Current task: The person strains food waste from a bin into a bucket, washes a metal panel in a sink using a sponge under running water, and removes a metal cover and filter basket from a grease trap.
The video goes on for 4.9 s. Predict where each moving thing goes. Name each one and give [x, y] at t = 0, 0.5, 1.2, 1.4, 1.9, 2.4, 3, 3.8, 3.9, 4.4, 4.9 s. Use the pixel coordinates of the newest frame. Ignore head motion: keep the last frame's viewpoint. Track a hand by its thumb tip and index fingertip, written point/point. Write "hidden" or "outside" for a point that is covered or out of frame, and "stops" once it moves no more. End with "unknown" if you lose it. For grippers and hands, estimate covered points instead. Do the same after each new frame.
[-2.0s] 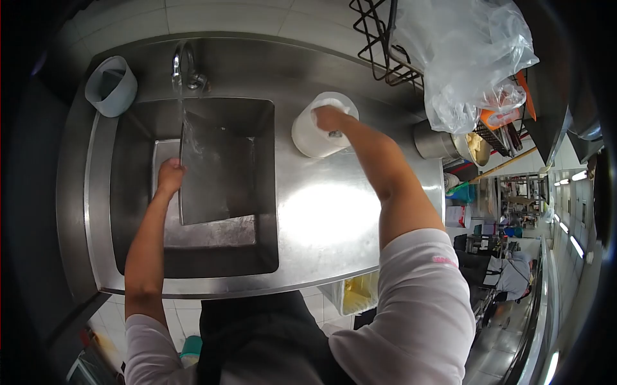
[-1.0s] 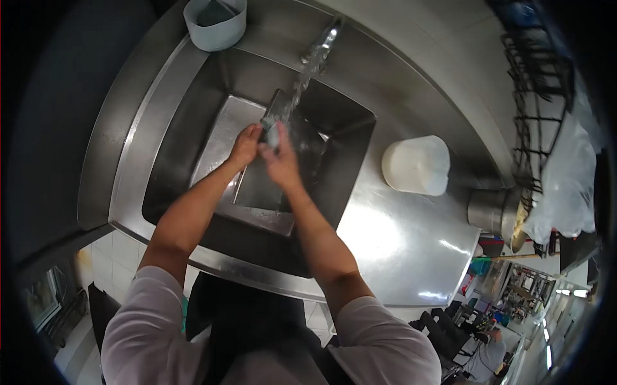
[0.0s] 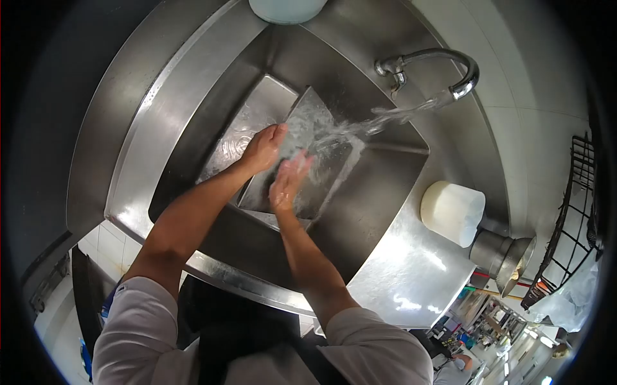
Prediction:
flat metal panel: [307, 162] [307, 153] [302, 156] [303, 161] [299, 156] [295, 151] [296, 149] [317, 157] [330, 161] [376, 165] [360, 178]
soapy green sponge: [292, 162] [303, 129] [302, 183] [271, 187] [281, 186] [292, 179] [285, 169] [320, 160] [326, 169] [434, 185] [377, 178]
left hand: [284, 126]/[279, 135] [293, 110]/[295, 121] [294, 115]/[296, 121] [300, 115]/[295, 127] [281, 111]/[274, 125] [276, 115]/[270, 128] [277, 117]/[271, 128] [330, 124]/[316, 127] [344, 127]/[332, 124] [371, 162]/[381, 155] [358, 191]/[360, 189]
right hand: [287, 163]/[304, 150] [297, 134]/[306, 115] [288, 184]/[304, 171] [268, 196]/[284, 178] [276, 186]/[296, 181] [284, 181]/[299, 175] [278, 169]/[294, 156] [316, 167]/[327, 153] [324, 176]/[331, 158] [436, 199]/[439, 171] [384, 186]/[381, 172]

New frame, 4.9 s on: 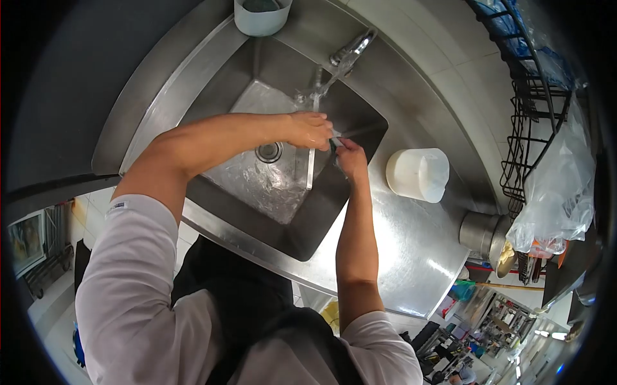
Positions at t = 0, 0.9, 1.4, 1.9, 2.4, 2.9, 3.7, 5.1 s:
flat metal panel: [313, 135] [291, 139] [288, 140] [292, 140] [287, 145] [292, 132] [288, 136] [287, 135]
soapy green sponge: [336, 143] [310, 104] [294, 107] [301, 98] [306, 101] [276, 136] [303, 101] [261, 137]
left hand: [313, 145]/[315, 145] [306, 107]/[299, 97] [275, 125]/[278, 109] [278, 124]/[286, 106] [283, 127]/[290, 108] [294, 105]/[292, 104] [288, 98]/[287, 104] [282, 103]/[280, 112]
right hand: [341, 149]/[340, 140] [304, 114]/[312, 108] [294, 115]/[301, 107] [298, 107]/[301, 97] [300, 112]/[303, 101] [280, 140]/[283, 129] [295, 105]/[304, 101] [262, 145]/[260, 137]

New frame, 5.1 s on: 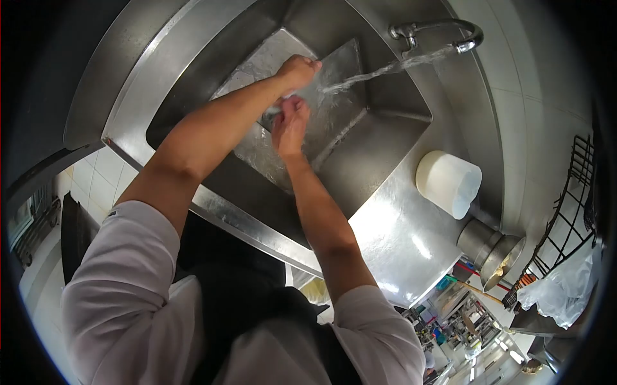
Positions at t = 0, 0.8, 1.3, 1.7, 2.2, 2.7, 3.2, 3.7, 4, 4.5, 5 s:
flat metal panel: [318, 104] [309, 108] [304, 111] [301, 104] [316, 97] [314, 100] [308, 96] [312, 106] [313, 110] [313, 105] [304, 106]
soapy green sponge: [286, 102] [333, 89] [333, 57] [341, 74] [311, 106] [279, 126] [290, 144] [348, 64] [348, 59] [273, 121] [328, 71]
left hand: [319, 64]/[314, 73] [307, 80]/[304, 72] [300, 88]/[297, 82] [298, 81]/[295, 76] [313, 69]/[308, 69] [320, 61]/[316, 57] [306, 60]/[301, 59] [323, 67]/[314, 69] [324, 72]/[316, 73] [319, 65]/[314, 64] [310, 70]/[304, 73]
right hand: [286, 111]/[286, 101] [335, 89]/[341, 82] [334, 62]/[339, 55] [337, 76]/[342, 68] [303, 113]/[311, 104] [285, 137]/[286, 126] [290, 148]/[291, 140] [340, 68]/[350, 58] [342, 64]/[354, 53] [279, 128]/[281, 116] [319, 80]/[327, 71]

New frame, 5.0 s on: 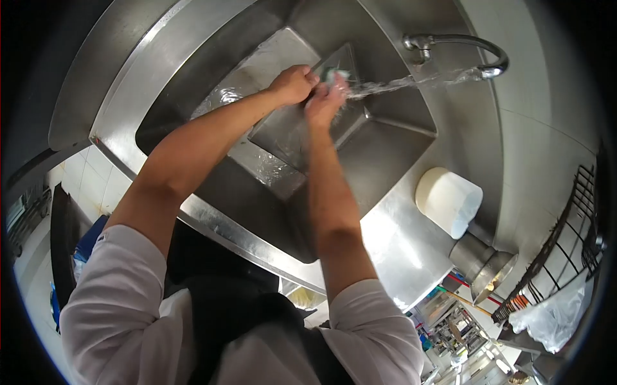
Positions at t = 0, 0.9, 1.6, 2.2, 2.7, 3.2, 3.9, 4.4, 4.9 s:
flat metal panel: [307, 114] [328, 128] [332, 132] [325, 126] [321, 127] [342, 137] [366, 118] [358, 102] [295, 99]
soapy green sponge: [335, 78] [346, 120] hidden hidden hidden hidden hidden hidden hidden
left hand: [316, 75]/[309, 77] [342, 85]/[344, 77] [353, 89]/[353, 81] [344, 86]/[348, 81] [338, 82]/[350, 71] [364, 113]/[381, 80] [393, 88]/[381, 75] [324, 91]/[322, 78] [293, 83]/[290, 71]
right hand: [324, 86]/[334, 77] [336, 123]/[346, 118] [451, 155]/[448, 147] [384, 71]/[373, 70] [382, 53]/[367, 51] [377, 120]/[376, 106] [357, 152]/[357, 130] [387, 59]/[380, 56] [404, 70]/[398, 66]

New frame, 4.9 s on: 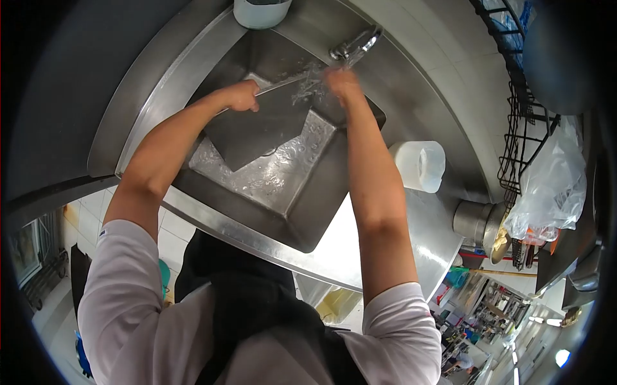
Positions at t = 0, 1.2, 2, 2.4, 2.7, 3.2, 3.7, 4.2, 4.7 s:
flat metal panel: [260, 120] [247, 113] [302, 108] [256, 108] [241, 118] [227, 115] [226, 129] [238, 142] [279, 200]
left hand: [256, 109]/[252, 103] [239, 108]/[238, 101] [290, 104]/[292, 102] [241, 112]/[241, 107] [226, 123]/[225, 119] [201, 129]/[202, 127] [196, 135]/[201, 128] [198, 143]/[202, 129] [190, 205]/[206, 174]
right hand: [330, 76]/[327, 75] [310, 53]/[303, 63] [324, 46]/[314, 52] [317, 63]/[311, 64] [326, 74]/[334, 76] [338, 74]/[334, 70] [347, 68]/[342, 68] [357, 62]/[344, 67] [355, 232]/[354, 225]

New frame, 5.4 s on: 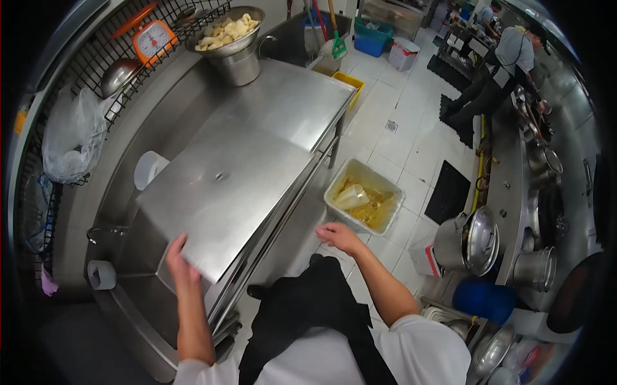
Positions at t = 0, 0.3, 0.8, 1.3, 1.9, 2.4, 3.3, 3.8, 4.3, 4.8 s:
flat metal panel: [220, 178] [287, 109] [305, 96] [288, 118] [288, 118] [288, 118] [288, 118] hidden hidden hidden
left hand: [183, 235]/[186, 229] [262, 144]/[265, 140] [283, 117]/[285, 114] [271, 133]/[271, 141] [274, 155]/[273, 158] [285, 290]/[285, 288] [299, 291]/[301, 290] [278, 197]/[273, 197] [235, 197]/[232, 197] [290, 180]/[285, 184]
right hand: [319, 232]/[318, 233] [366, 242]/[364, 244] [379, 273]/[375, 271] [368, 267]/[366, 269] [363, 260]/[360, 263] [326, 308]/[326, 303] [336, 277]/[333, 275] [335, 209]/[336, 207] [336, 208]/[336, 205] [333, 204]/[337, 203]

